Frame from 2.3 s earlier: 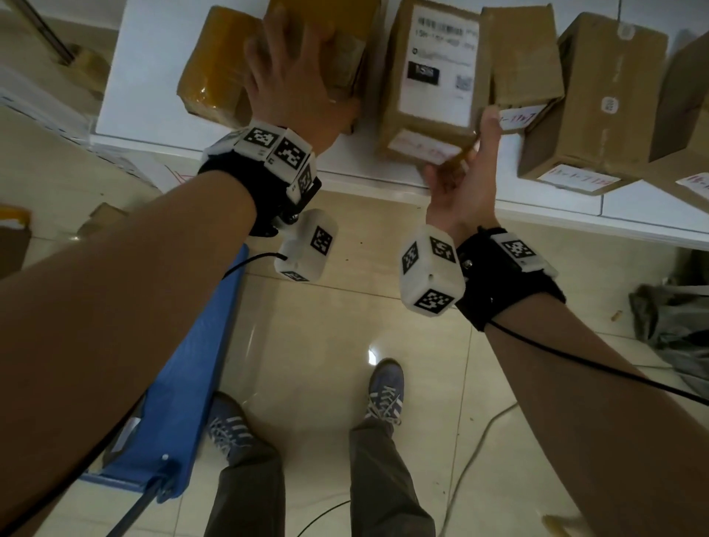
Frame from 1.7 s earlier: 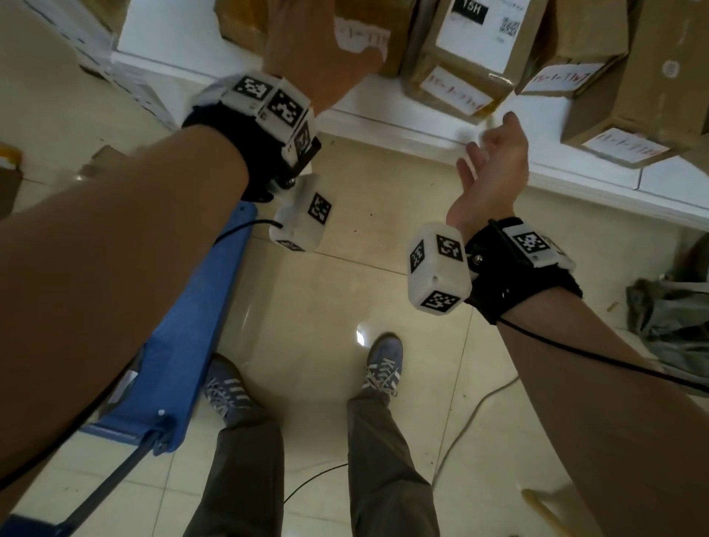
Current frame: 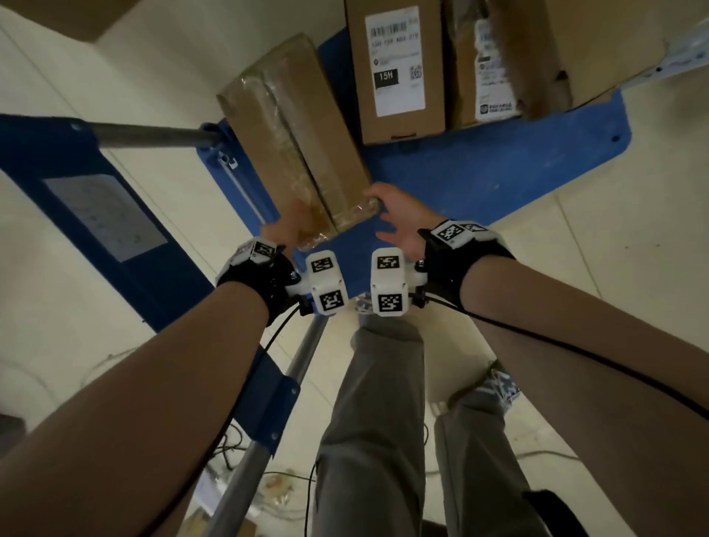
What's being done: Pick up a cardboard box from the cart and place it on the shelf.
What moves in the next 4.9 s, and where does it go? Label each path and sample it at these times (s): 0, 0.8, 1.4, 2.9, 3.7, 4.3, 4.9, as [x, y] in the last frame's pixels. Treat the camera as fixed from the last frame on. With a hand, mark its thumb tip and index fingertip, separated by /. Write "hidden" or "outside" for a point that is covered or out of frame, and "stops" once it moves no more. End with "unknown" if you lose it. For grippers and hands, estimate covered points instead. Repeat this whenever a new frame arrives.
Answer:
taped cardboard box labelled 15-3-7780: [297, 142] [329, 188] [487, 306] outside hidden hidden hidden
left hand: [309, 203]/[296, 225] [281, 176]/[286, 184] [458, 229]/[449, 251] outside unknown
right hand: [361, 190]/[365, 189] [376, 196]/[376, 210] [611, 281]/[527, 321] outside unknown

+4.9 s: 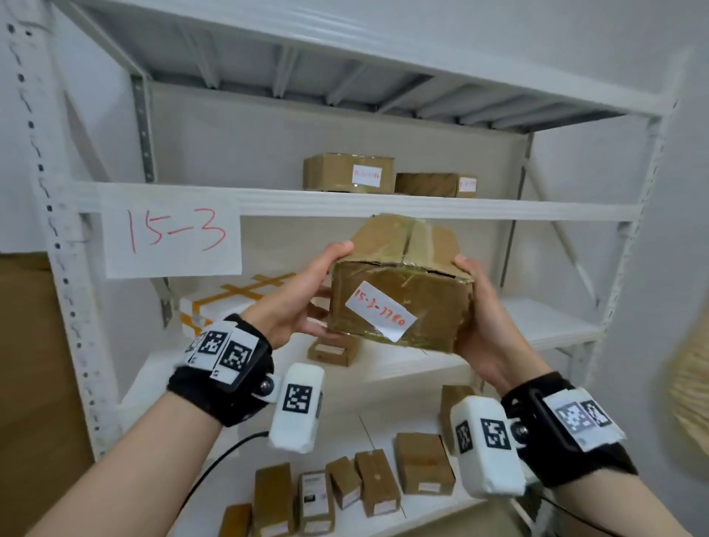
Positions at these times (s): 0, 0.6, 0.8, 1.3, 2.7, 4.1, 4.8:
taped cardboard box labelled 15-3-7780: [401, 285] [314, 160] [297, 154] [287, 160] hidden hidden hidden
left hand: [353, 244]/[365, 270] [275, 133]/[283, 159] [262, 115]/[271, 150] [268, 149]/[260, 163] [175, 286]/[172, 309] outside outside
right hand: [455, 255]/[426, 267] [377, 141]/[352, 157] [320, 154]/[330, 152] [307, 163]/[313, 160] [195, 278]/[190, 286] outside outside

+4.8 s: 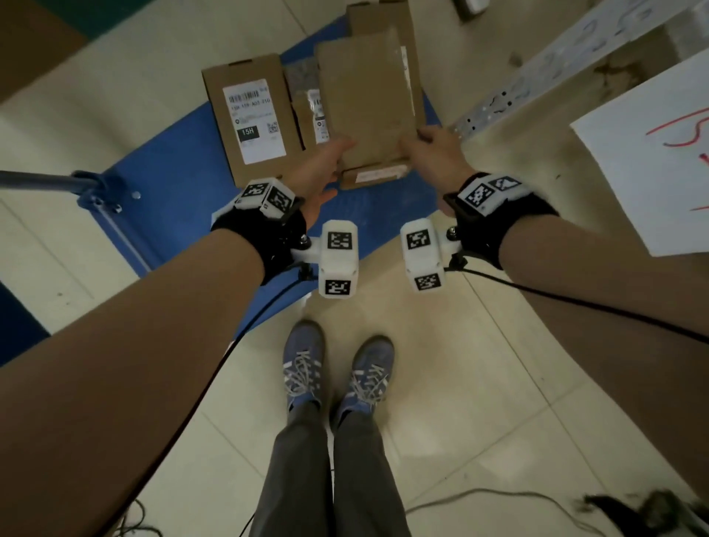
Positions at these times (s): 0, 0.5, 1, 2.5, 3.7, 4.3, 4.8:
cardboard box labelled 15-3-7782: [366, 102] [398, 253] outside hidden hidden hidden hidden
left hand: [361, 134]/[354, 146] [326, 213]/[317, 221] [408, 284]/[409, 303] [560, 376]/[521, 384] unknown
right hand: [395, 138]/[400, 158] [387, 217]/[405, 216] [481, 308]/[439, 321] [671, 446]/[581, 442] unknown

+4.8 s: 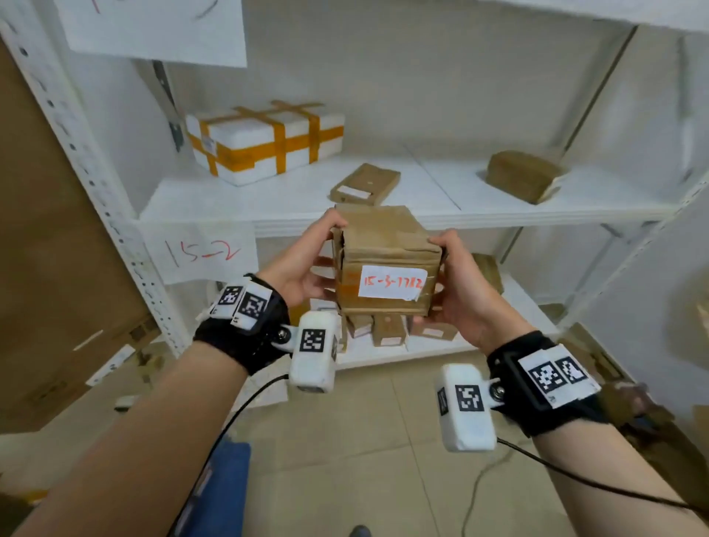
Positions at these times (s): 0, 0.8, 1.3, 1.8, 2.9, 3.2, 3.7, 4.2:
cardboard box labelled 15-3-7782: [385, 261] [483, 36] outside outside outside outside outside outside
left hand: [352, 223]/[358, 239] outside/[437, 14] outside outside outside outside outside outside
right hand: [431, 237]/[408, 264] outside/[505, 41] outside outside outside outside outside outside

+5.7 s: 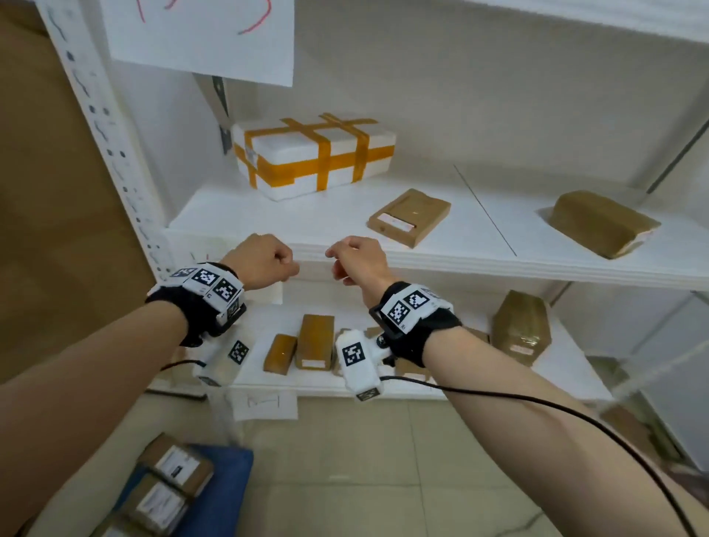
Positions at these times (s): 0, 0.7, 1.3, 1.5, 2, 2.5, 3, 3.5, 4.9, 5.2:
cardboard box with 15H shipping label and 15-2 tag: [116, 528] [116, 528] [116, 528] [116, 528] [116, 528] [116, 528] outside outside outside [248, 517]
left hand: [294, 269]/[280, 283] [191, 463]/[190, 478] outside outside outside outside outside outside outside [234, 529]/outside
right hand: [337, 252]/[328, 257] [255, 404]/[251, 408] [201, 487]/[200, 491] [184, 515]/[183, 518] outside outside outside outside [235, 519]/[231, 527] [268, 499]/[270, 506]

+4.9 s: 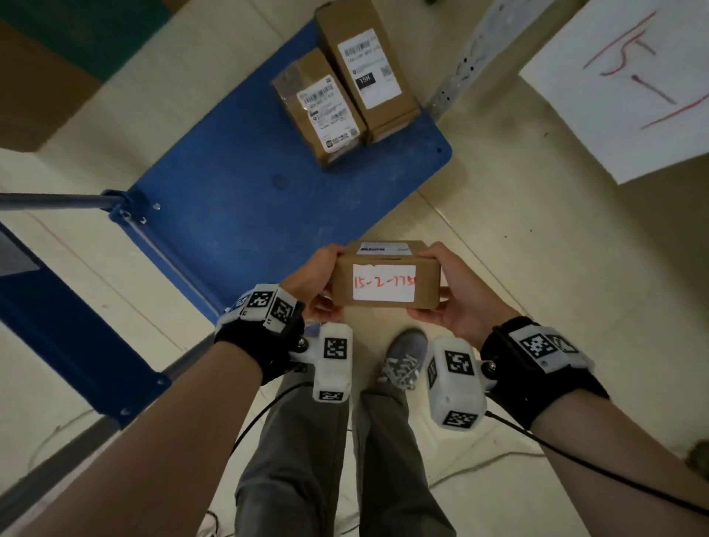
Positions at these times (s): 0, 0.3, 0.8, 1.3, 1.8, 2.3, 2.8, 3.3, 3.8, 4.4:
cardboard box with 15H shipping label and 15-2 tag: [385, 276] [451, 305] outside hidden hidden hidden hidden hidden hidden hidden
left hand: [349, 253]/[350, 282] [412, 270]/[409, 300] outside unknown
right hand: [419, 254]/[408, 260] [503, 292]/[494, 302] outside unknown

